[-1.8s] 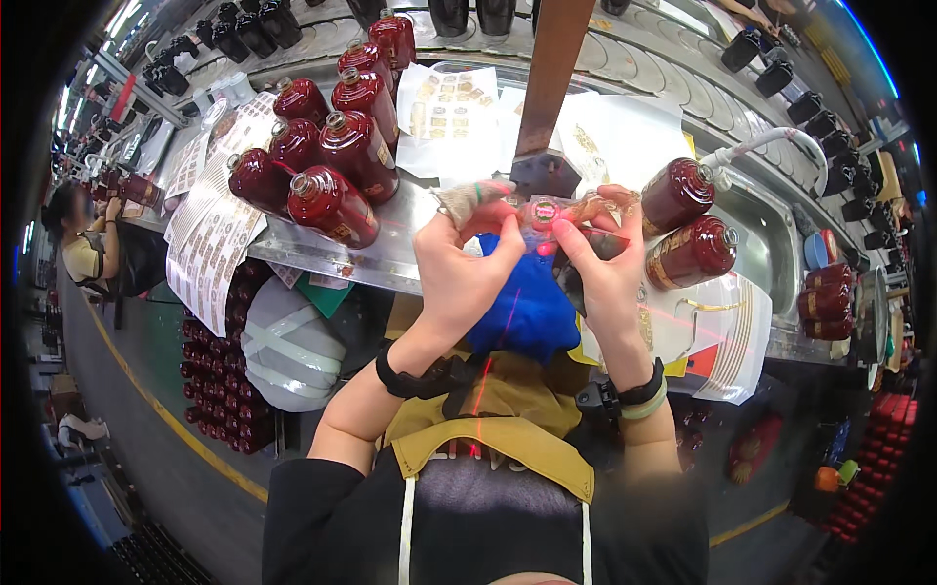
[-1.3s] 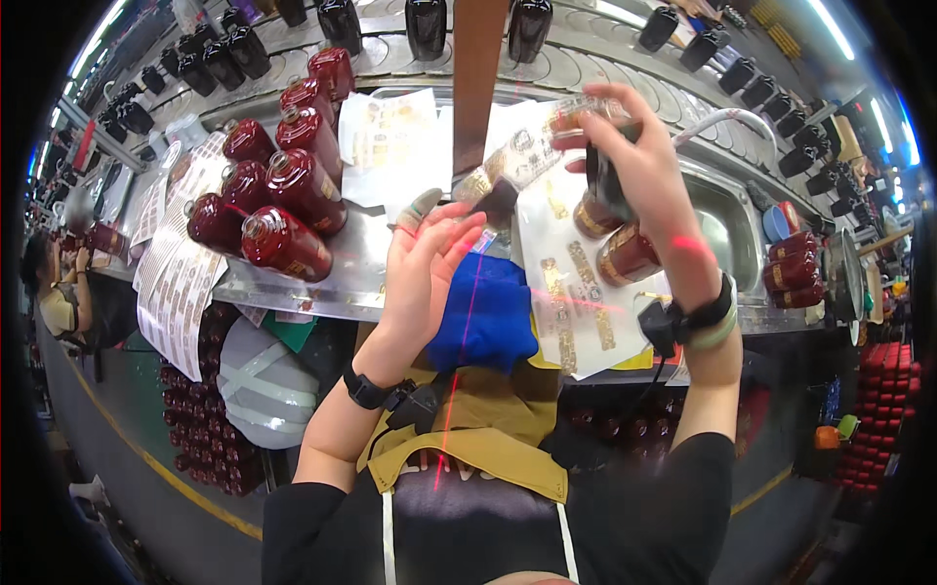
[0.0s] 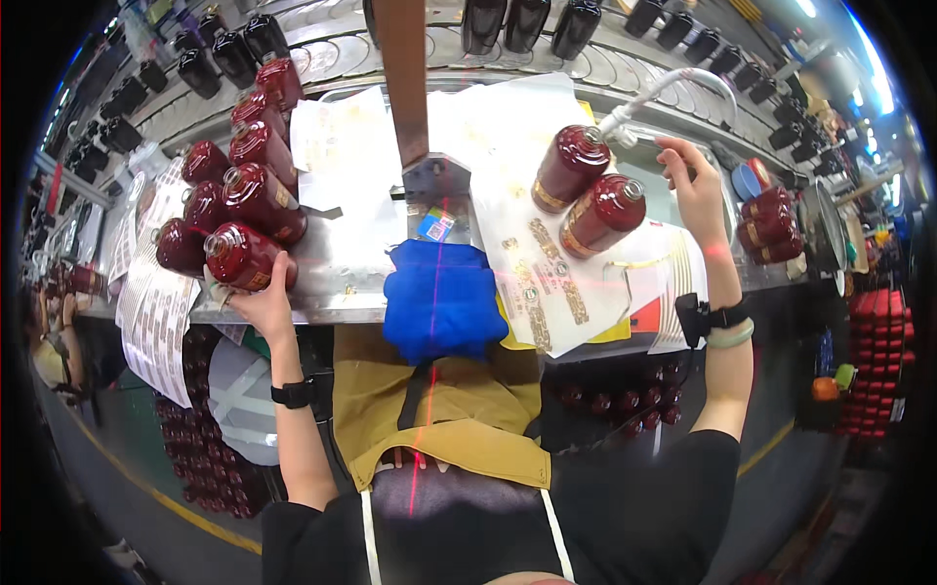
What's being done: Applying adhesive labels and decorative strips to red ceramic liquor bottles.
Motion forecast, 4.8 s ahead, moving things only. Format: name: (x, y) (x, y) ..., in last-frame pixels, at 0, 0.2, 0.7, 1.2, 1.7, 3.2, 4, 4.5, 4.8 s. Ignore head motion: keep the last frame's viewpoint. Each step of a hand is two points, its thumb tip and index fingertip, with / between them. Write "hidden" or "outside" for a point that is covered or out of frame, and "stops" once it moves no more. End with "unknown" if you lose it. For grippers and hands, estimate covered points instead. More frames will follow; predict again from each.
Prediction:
red ceramic liquor bottle: (249, 259) (249, 258) (414, 272) (449, 246) (443, 249) (400, 230) (430, 241) stops
pair of red ceramic liquor bottles: (587, 193) (587, 193) (580, 196) (584, 188) (670, 251) (564, 441) (568, 433) (594, 428) (594, 428)
left hand: (280, 253)/(220, 261) (276, 248)/(234, 257) (424, 267)/(419, 246) (465, 234)/(453, 226) (454, 230)/(434, 225) (353, 249)/(343, 226) (433, 314)/(383, 240) (437, 313)/(400, 243) (439, 309)/(400, 241)
right hand: (667, 153)/(656, 144) (661, 174)/(651, 162) (592, 152)/(593, 126) (582, 143)/(585, 138) (726, 219)/(726, 213) (581, 442)/(579, 438) (589, 437)/(584, 434) (716, 385)/(711, 375) (696, 216)/(697, 217)

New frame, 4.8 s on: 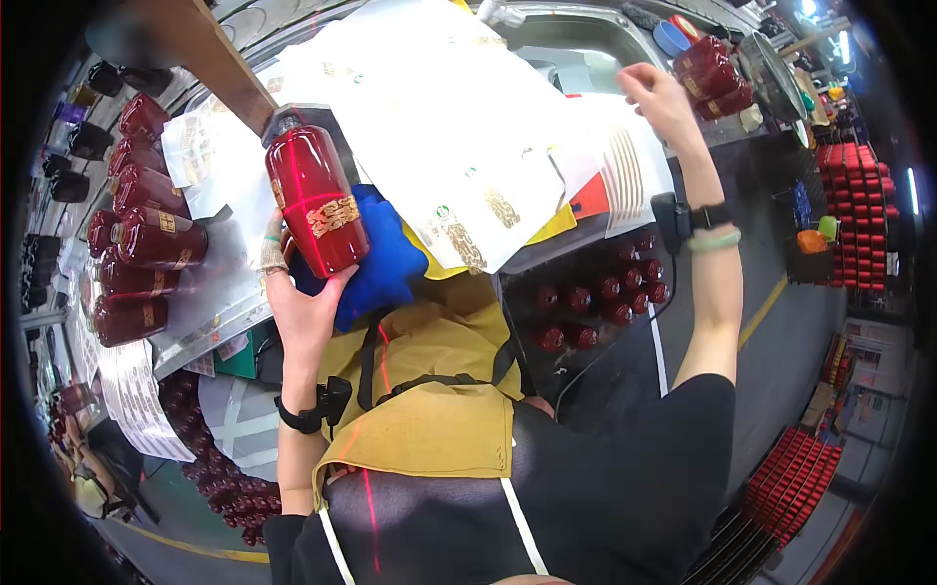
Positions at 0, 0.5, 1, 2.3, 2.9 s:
left hand: (350, 265)/(283, 212) (350, 270)/(281, 211) (307, 250)/(268, 209) (62, 287)/(59, 280) unknown
right hand: (616, 75)/(619, 78) (550, 163)/(570, 168) outside/(682, 0) (525, 66)/(508, 48) (565, 90)/(557, 72)

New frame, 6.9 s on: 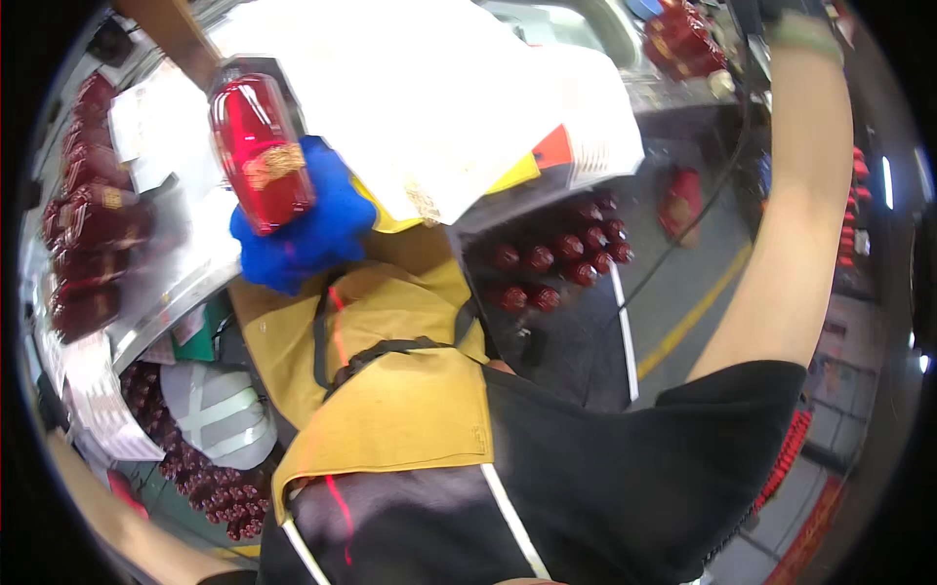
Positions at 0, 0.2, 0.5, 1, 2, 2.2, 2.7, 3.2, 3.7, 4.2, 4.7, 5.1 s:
thin gold decorative strip: hidden hidden (312, 164) (299, 218) (303, 245) (299, 255) (291, 275) (332, 234) (375, 197) (318, 214) (292, 223) (301, 220)
right hand: outside outside (362, 189)/(307, 154) (346, 268)/(312, 261) (331, 244)/(327, 230) (310, 259)/(303, 249) (311, 278)/(305, 264) (336, 297)/(289, 292) (389, 167)/(389, 168) (324, 211)/(333, 205) (295, 223)/(313, 217) (315, 208)/(333, 201)

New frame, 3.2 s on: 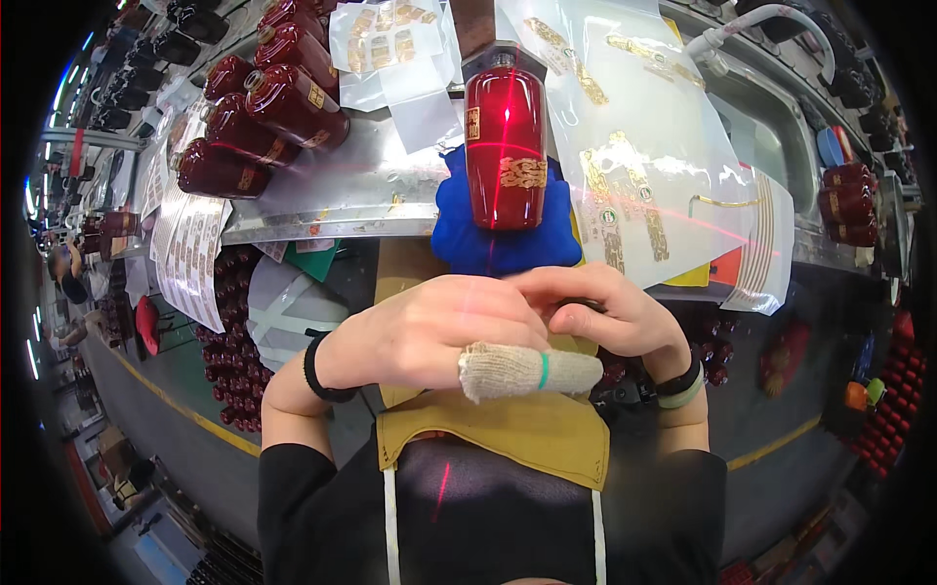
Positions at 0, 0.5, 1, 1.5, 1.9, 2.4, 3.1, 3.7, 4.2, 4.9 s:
thin gold decorative strip: (549, 261) (595, 248) (540, 235) (507, 226) (515, 228) (517, 229) (517, 228) (517, 229) (515, 229) (528, 230)
left hand: (505, 376)/(528, 354) (525, 245)/(515, 154) (496, 232)/(473, 159) (499, 227)/(464, 157) (494, 223)/(464, 159) unknown
right hand: (543, 323)/(499, 294) (620, 230)/(617, 230) (548, 236)/(557, 235) (513, 229)/(531, 234) (534, 226)/(551, 228) (535, 227)/(551, 228) (538, 226)/(550, 228) (539, 227)/(550, 227) (536, 227)/(550, 228) (559, 233)/(571, 234)

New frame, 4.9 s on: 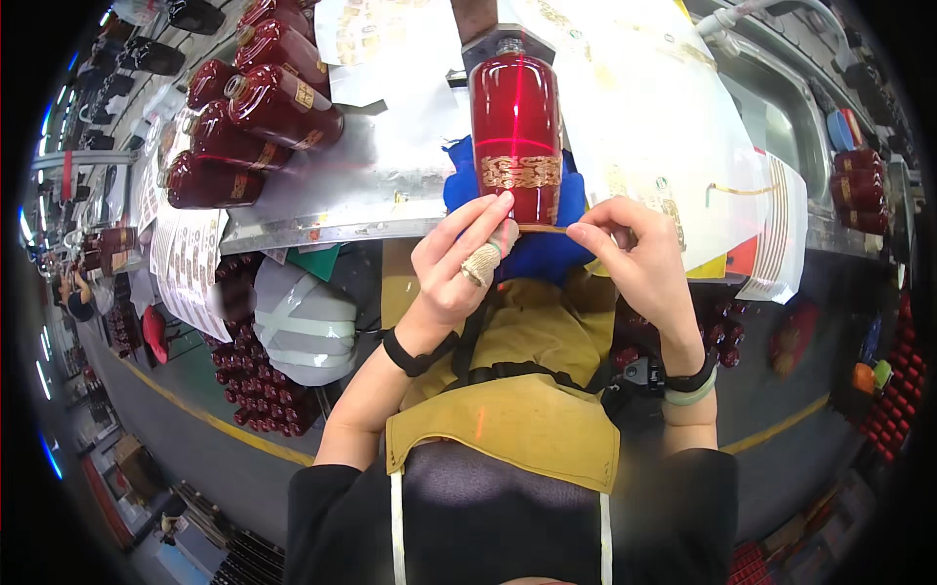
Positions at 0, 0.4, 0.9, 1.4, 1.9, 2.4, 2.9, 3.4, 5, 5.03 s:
red ceramic liquor bottle: (517, 140) (517, 139) (517, 138) (515, 137) (516, 137) (515, 141) (517, 139) (515, 137) (515, 124) (513, 120)
left hand: (502, 222)/(497, 228) (512, 238)/(510, 227) (497, 222)/(493, 210) (512, 224)/(503, 228) (501, 224)/(501, 213) (491, 221)/(487, 210) (511, 229)/(511, 221) (499, 228)/(502, 218) (522, 227)/(520, 197) (527, 226)/(527, 194)
right hand: (575, 231)/(587, 231) (572, 224)/(580, 224) (570, 234)/(580, 236) (574, 224)/(588, 223) (572, 227)/(588, 228) (563, 228)/(577, 227) (566, 225)/(581, 225) (568, 226)/(583, 227) (589, 189)/(592, 196) (590, 189)/(591, 195)

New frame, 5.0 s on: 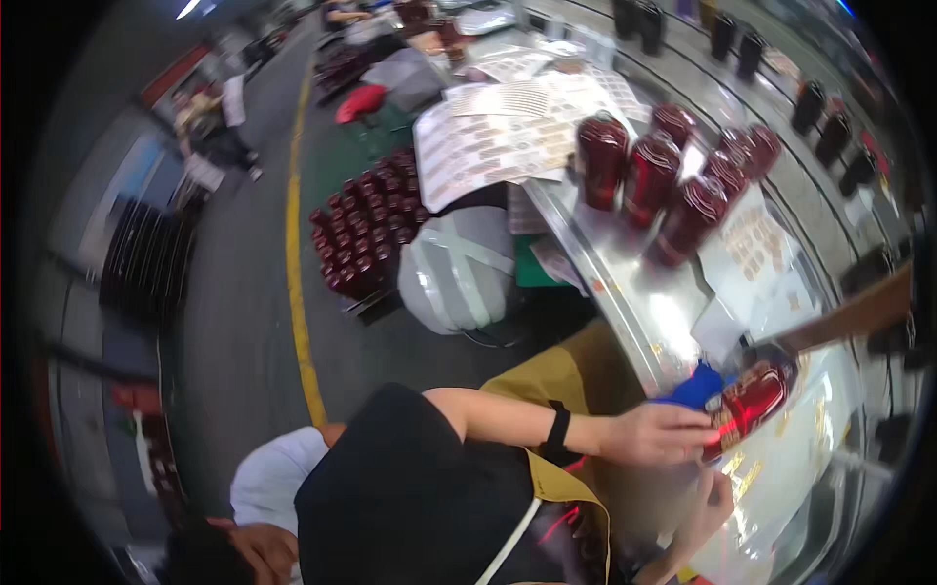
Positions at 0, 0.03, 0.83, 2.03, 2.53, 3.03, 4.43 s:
stack of gold label sheets: hidden hidden (189, 193) hidden (488, 107) (520, 107) (561, 140)
left hand: (682, 446)/(709, 437) (683, 448)/(710, 439) (689, 462)/(714, 446) (269, 117)/(287, 138) (419, 84)/(449, 88) (431, 109)/(451, 117) (664, 432)/(699, 407)
right hand: (710, 465)/(704, 470) (711, 466)/(704, 469) (721, 468)/(711, 466) (752, 465)/(753, 464) (747, 480)/(757, 474) (745, 473)/(747, 468) (680, 471)/(702, 470)

